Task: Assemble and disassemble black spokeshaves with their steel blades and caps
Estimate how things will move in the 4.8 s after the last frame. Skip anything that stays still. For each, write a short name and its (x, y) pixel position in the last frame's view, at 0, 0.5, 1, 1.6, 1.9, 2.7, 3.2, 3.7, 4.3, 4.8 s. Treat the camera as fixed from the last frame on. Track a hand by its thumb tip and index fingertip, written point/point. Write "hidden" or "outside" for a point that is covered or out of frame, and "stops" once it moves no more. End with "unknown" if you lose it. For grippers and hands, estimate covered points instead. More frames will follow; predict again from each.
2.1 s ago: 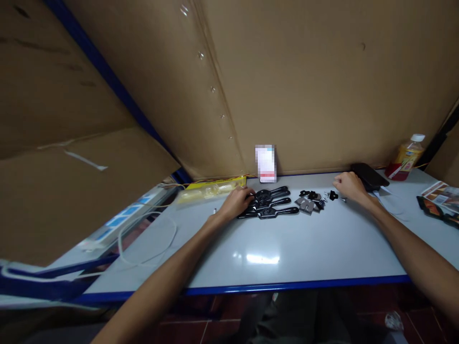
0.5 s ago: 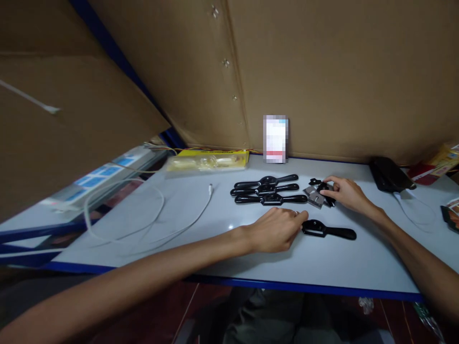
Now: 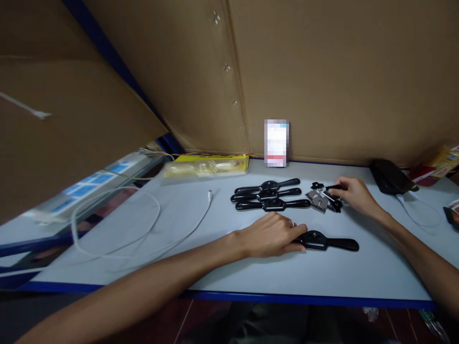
black spokeshave cap: (332, 190) (309, 225) (310, 235) stops
steel blade: (319, 203) (319, 203) (319, 203) (319, 201) (316, 203) (310, 219) (307, 228) stops
right hand: (329, 190)/(336, 192) (311, 228)/(321, 229) (314, 237)/(312, 234) (326, 197)/(329, 196) (319, 210)/(321, 205) (316, 218)/(315, 217) (316, 226)/(316, 231) (320, 228)/(320, 232) (314, 220)/(315, 225) (314, 229)/(316, 233)

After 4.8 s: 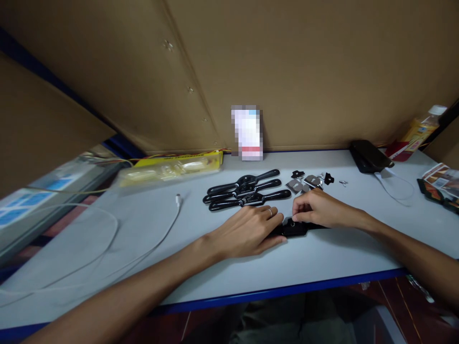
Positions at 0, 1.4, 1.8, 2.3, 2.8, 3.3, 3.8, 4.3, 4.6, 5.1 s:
small silver screw: (343, 183) (343, 183) (343, 183) (343, 184) (344, 185) (312, 193) (291, 221) (286, 217) (287, 220) (292, 223)
right hand: (296, 219)/(299, 223) (297, 217)/(301, 223) (297, 217)/(303, 222) (327, 162)/(328, 169) (347, 187)/(348, 188) (312, 195)/(315, 193) (293, 223)/(298, 226) (290, 217)/(290, 221) (289, 223)/(291, 222) (293, 223)/(296, 224)

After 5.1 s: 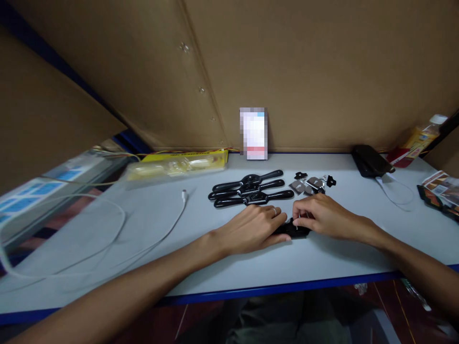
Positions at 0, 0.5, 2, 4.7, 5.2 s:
right hand: (295, 223)/(298, 224) (296, 217)/(297, 219) (298, 225)/(307, 239) unknown

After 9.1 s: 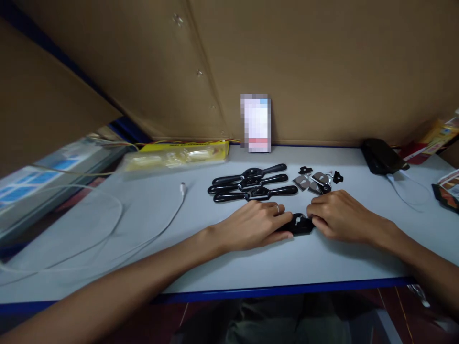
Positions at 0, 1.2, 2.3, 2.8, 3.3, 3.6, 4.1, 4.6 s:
right hand: (317, 217)/(319, 227) (313, 218)/(312, 224) (304, 220)/(310, 227) (307, 217)/(307, 224) (307, 222)/(307, 233) (304, 222)/(294, 220) (302, 223)/(295, 219) (298, 222)/(296, 218)

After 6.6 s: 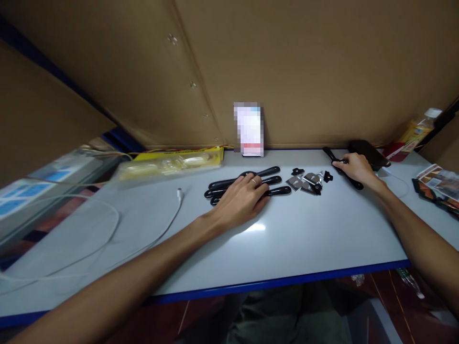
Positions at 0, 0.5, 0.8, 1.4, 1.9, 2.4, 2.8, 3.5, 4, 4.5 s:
black spokeshave: (252, 194) (274, 226) (283, 232) (286, 224) (286, 223) (290, 223) stops
steel blade: (311, 178) (311, 178) (311, 178) (311, 180) (286, 208) (288, 216) stops
left hand: (268, 196)/(266, 193) (288, 227)/(295, 209) (284, 229)/(279, 215) (288, 237)/(278, 215) (288, 237)/(262, 224) (288, 236)/(269, 223) (287, 234)/(267, 223) stops
right hand: (334, 163)/(339, 164) (323, 165)/(327, 170) (310, 181)/(312, 176) (312, 182)/(312, 178) (290, 208)/(285, 205) (290, 209)/(284, 214) stops

